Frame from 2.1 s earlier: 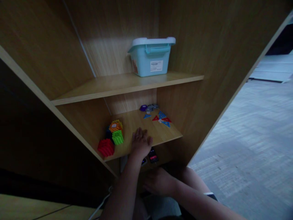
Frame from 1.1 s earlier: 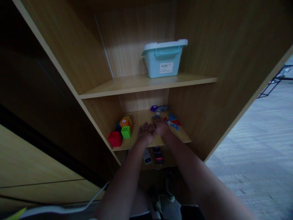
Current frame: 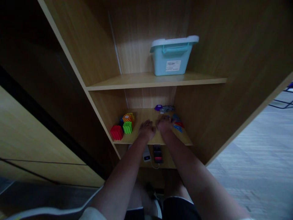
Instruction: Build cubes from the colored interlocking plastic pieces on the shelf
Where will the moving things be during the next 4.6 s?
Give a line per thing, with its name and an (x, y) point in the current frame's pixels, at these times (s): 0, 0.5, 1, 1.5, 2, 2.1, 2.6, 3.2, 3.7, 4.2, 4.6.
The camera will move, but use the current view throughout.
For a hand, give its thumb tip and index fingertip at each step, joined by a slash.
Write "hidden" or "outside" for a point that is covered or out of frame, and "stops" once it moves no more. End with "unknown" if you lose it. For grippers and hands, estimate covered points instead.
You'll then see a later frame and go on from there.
purple square tile stack: (158, 108) (158, 108) (158, 108) (158, 108) (157, 107) (157, 107) (155, 108) (150, 115) (155, 121) stops
left hand: (155, 128)/(152, 123) (155, 127)/(153, 122) (155, 125)/(153, 120) (152, 120)/(152, 116) (152, 118)/(151, 115) (152, 117)/(151, 114) (151, 117)/(150, 114) (150, 116)/(151, 112) (149, 120)/(147, 118) (145, 120)/(146, 116) (146, 121)/(148, 118)
right hand: (160, 120)/(163, 118) (155, 120)/(155, 117) (155, 116)/(156, 114) (157, 113)/(157, 112) (156, 110)/(160, 106) (156, 110)/(159, 106) (154, 110)/(157, 107) (152, 117)/(150, 113) (155, 123)/(156, 121) (156, 122)/(156, 119) (163, 120)/(164, 116)

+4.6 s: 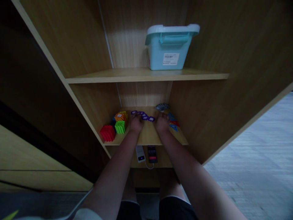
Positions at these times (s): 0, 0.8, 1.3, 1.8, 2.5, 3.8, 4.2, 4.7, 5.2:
purple square tile stack: (152, 119) (149, 120) (147, 121) (147, 118) (147, 119) stops
right hand: (158, 118)/(159, 114) (159, 118)/(158, 116) (158, 118)/(159, 117) (148, 120)/(149, 118) (149, 122)/(148, 118) (148, 124)/(148, 121) stops

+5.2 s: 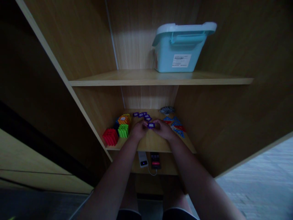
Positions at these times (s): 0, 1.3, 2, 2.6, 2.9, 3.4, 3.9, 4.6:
left hand: (146, 127)/(147, 126) (145, 125)/(146, 124) (148, 121)/(147, 120) (149, 123)/(150, 121) (147, 122)/(149, 121) (146, 121)/(148, 121) (146, 125)/(148, 125) (146, 126)/(149, 126)

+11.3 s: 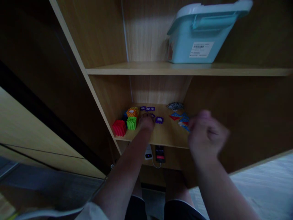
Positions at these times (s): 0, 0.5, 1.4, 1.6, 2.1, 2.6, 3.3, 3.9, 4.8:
right hand: (185, 116)/(180, 126) (163, 117)/(162, 122) (158, 122)/(157, 117) (158, 122)/(159, 118) (161, 121)/(163, 117) (162, 121)/(164, 117) (162, 122)/(163, 118) (168, 119)/(167, 117) (168, 121)/(167, 116)

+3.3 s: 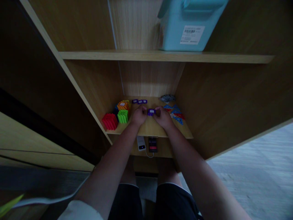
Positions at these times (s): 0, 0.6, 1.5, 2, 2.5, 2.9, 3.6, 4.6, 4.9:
right hand: (154, 114)/(155, 110) (160, 111)/(159, 110) (159, 113)/(159, 109) (159, 113)/(158, 109) (159, 113)/(158, 109) (158, 112)/(158, 108) (159, 112)/(158, 108) (153, 116)/(155, 108) (153, 116)/(155, 108)

